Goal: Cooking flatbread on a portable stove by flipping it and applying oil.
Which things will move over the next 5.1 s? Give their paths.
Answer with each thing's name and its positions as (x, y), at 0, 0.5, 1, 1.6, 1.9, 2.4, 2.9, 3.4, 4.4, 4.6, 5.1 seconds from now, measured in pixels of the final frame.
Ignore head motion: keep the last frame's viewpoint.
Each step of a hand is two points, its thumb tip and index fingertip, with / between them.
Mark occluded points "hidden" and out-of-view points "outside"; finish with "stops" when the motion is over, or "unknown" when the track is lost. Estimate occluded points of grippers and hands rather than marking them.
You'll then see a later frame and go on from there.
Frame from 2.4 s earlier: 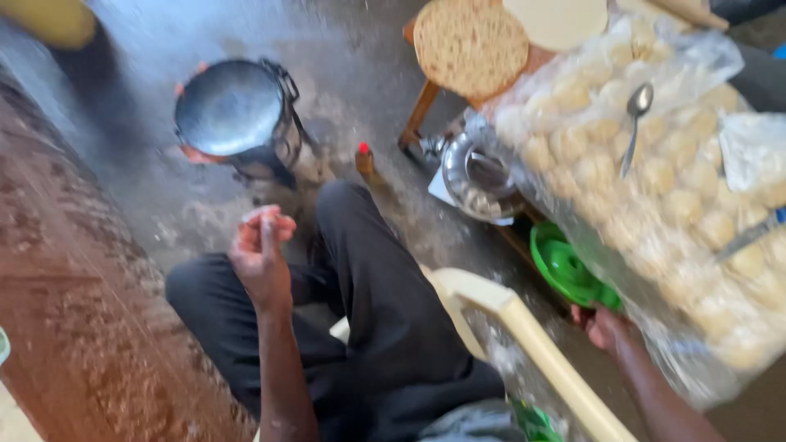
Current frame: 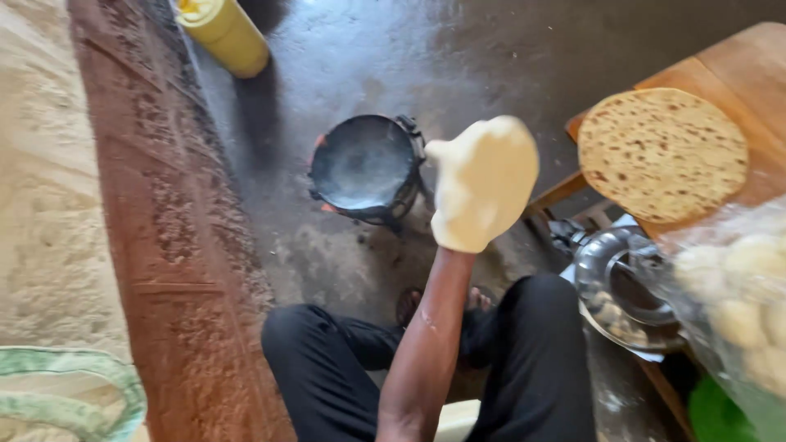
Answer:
pale rolled dough flatbread: (484, 182) (393, 200) (348, 147) (355, 148) (355, 150) (354, 154) (353, 148) (349, 149) (337, 151) stops
metal spoon: hidden hidden (432, 56) (415, 78) (404, 87) (401, 104) (401, 121) (388, 128) (399, 82) (394, 80) (383, 76)
left hand: (509, 170)/(518, 156) (422, 183)/(419, 179) (368, 143)/(350, 129) (390, 151)/(366, 133) (385, 151)/(358, 133) (386, 154)/(355, 135) (354, 145)/(346, 136) (391, 152)/(379, 149) (378, 146)/(379, 145) (379, 145)/(380, 144) (350, 142)/(352, 139)

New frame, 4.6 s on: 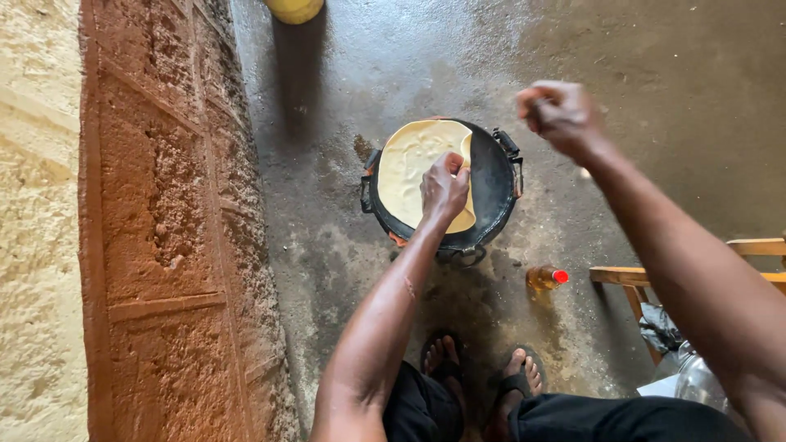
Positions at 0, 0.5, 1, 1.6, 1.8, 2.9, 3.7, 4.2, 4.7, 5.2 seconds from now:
pale rolled dough flatbread: (425, 174) (419, 174) (448, 179) (440, 188) (441, 177) (430, 181) stops
browned cooked flatbread: outside outside outside outside outside outside outside (780, 298) outside (528, 177)
metal spoon: (559, 111) (517, 92) (577, 125) (633, 294) hidden hidden outside outside outside (726, 221)
left hand: (466, 168)/(464, 166) (433, 159)/(434, 153) (490, 195)/(489, 178) (465, 177)/(433, 156) (473, 178)/(456, 151) (654, 264)/(651, 226) outside outside/(754, 272) outside (481, 193)/(476, 188)
right hand: (532, 98)/(522, 108) (451, 136)/(447, 133) (502, 155)/(493, 143) (538, 231)/(539, 210) (541, 214)/(533, 205) (758, 227)/(724, 203) outside outside outside (616, 177)/(620, 175)

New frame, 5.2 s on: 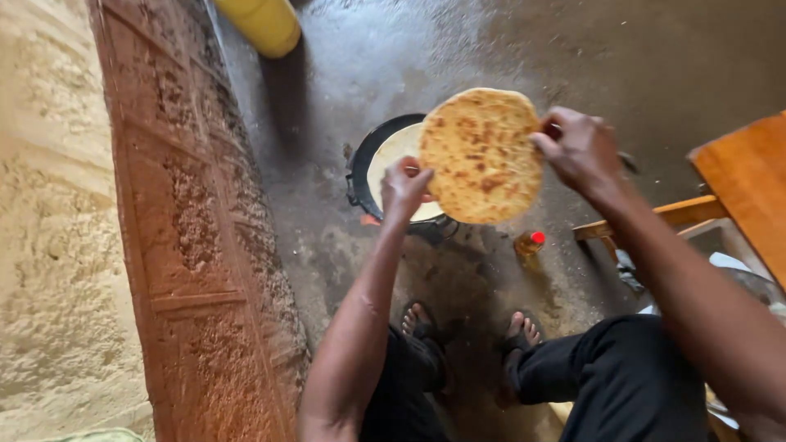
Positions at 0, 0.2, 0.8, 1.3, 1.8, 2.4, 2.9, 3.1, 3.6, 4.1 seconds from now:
pale rolled dough flatbread: (395, 166) (395, 166) hidden hidden hidden hidden (406, 168) (407, 171) (411, 170) (423, 166)
browned cooked flatbread: (481, 156) (429, 164) (427, 174) (426, 177) (412, 176) (409, 175) (386, 188) (389, 185) (390, 183) (398, 180)
metal spoon: (624, 160) (535, 161) (524, 164) (538, 162) (504, 158) (472, 138) (438, 140) (517, 153) hidden hidden
oil bottle with red cap: (529, 243) (529, 243) (529, 243) (529, 243) (529, 243) (529, 243) (529, 243) (529, 243) (529, 243) (529, 203)
left hand: (432, 172)/(430, 170) (384, 166)/(377, 165) (381, 175)/(373, 172) (375, 176)/(363, 168) (444, 151)/(424, 129) (415, 145)/(401, 141) (400, 147)/(391, 150) (401, 160)/(385, 153) (409, 154)/(392, 148) (421, 149)/(418, 145)
right hand: (534, 139)/(539, 138) (466, 142)/(471, 141) (461, 148)/(466, 150) (470, 149)/(476, 151) (510, 108)/(496, 140) (479, 137)/(475, 139) (455, 129)/(446, 145) (540, 103)/(522, 129) (525, 265)/(546, 237) (516, 213)/(531, 203)

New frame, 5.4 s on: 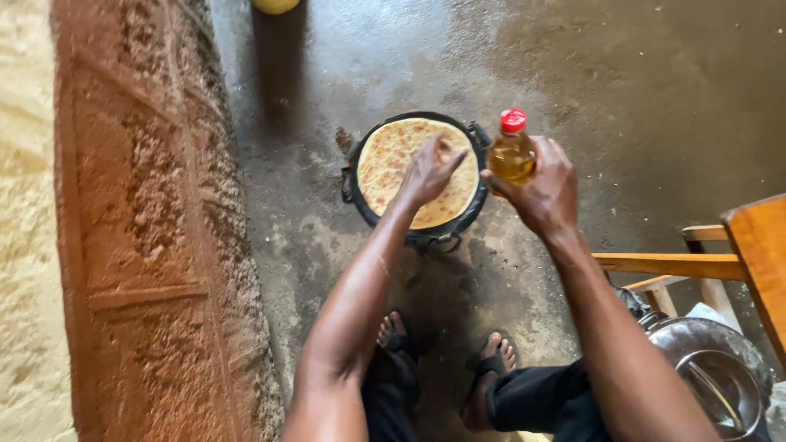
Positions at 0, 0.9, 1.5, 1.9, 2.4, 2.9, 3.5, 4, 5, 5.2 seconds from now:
browned cooked flatbread: (418, 173) (409, 170) (420, 175) (402, 166) (412, 175) (403, 162) (414, 171) (407, 172) (407, 169) (414, 186)
metal spoon: hidden hidden hidden hidden hidden hidden hidden hidden (607, 146) (575, 162)
oil bottle with red cap: (511, 151) (579, 99) (573, 104) (574, 107) (593, 125) (613, 144) (531, 269) (514, 284) (556, 277) (556, 277)
left hand: (465, 156)/(450, 137) (452, 166)/(431, 139) (457, 170)/(435, 144) (442, 164)/(422, 137) (457, 172)/(440, 142) (450, 162)/(430, 133) (456, 180)/(447, 145) (446, 168)/(429, 136) (450, 180)/(441, 146) (456, 174)/(435, 146)
right hand: (487, 183)/(519, 154) (522, 147)/(554, 124) (524, 143)/(557, 125) (524, 139)/(561, 123) (546, 152)/(585, 138) (566, 170)/(606, 157) (517, 278)/(537, 257) (510, 296)/(519, 268) (657, 131)/(604, 143) (601, 149)/(566, 161)

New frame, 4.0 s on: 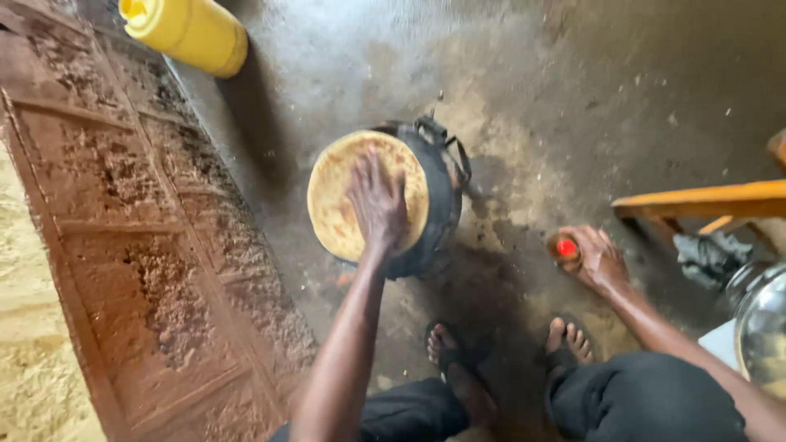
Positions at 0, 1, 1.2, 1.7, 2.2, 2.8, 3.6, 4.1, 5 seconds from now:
browned cooked flatbread: (367, 196) (368, 192) (381, 207) (379, 198) (364, 203) (364, 191) (371, 197) stops
metal spoon: hidden (523, 121) (500, 150) (495, 127) (498, 123) (499, 118) (493, 129) (492, 128) (482, 142)
oil bottle with red cap: (564, 249) (551, 279) stops
left hand: (407, 175)/(377, 147) (416, 185)/(394, 152) (417, 179)/(388, 154) (432, 181)/(404, 148) (403, 168)/(376, 149) (409, 170)/(382, 145) (403, 166)/(373, 145) (418, 179)/(396, 148) (408, 166)/(382, 140)
right hand: (560, 266)/(561, 231) (576, 81)/(523, 114) (520, 126)/(494, 147) (507, 117)/(488, 131) (518, 106)/(492, 122) (526, 103)/(495, 122) (512, 106)/(486, 126) (510, 105)/(485, 130) (493, 109)/(476, 136)

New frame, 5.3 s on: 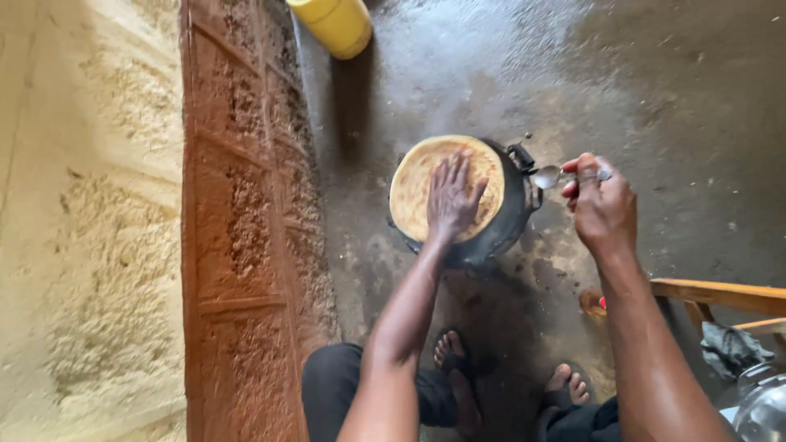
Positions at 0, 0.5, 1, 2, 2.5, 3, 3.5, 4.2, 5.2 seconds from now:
pale rolled dough flatbread: hidden hidden hidden hidden hidden (432, 184) (478, 193) (470, 195) (463, 201)
browned cooked flatbread: (446, 190) (446, 187) (462, 198) (459, 197) (454, 196) (447, 194) (440, 191) (417, 182) (399, 128)
metal spoon: (566, 177) (534, 194) (542, 189) (560, 186) (533, 202) (477, 192) (494, 194) (512, 205) (507, 214)
left hand: (487, 183)/(473, 154) (484, 171)/(459, 152) (429, 172)/(425, 167) (476, 186)/(477, 162) (459, 172)/(452, 167) (417, 166)/(425, 165) (467, 176)/(466, 178) (416, 181)/(409, 171) (376, 172)/(374, 152)
right hand: (586, 157)/(564, 173) (545, 177)/(529, 187) (558, 180)/(545, 185) (580, 172)/(555, 175) (553, 188)/(530, 195) (490, 193)/(476, 194) (504, 199)/(492, 198) (501, 205)/(508, 204) (529, 227)/(526, 228)

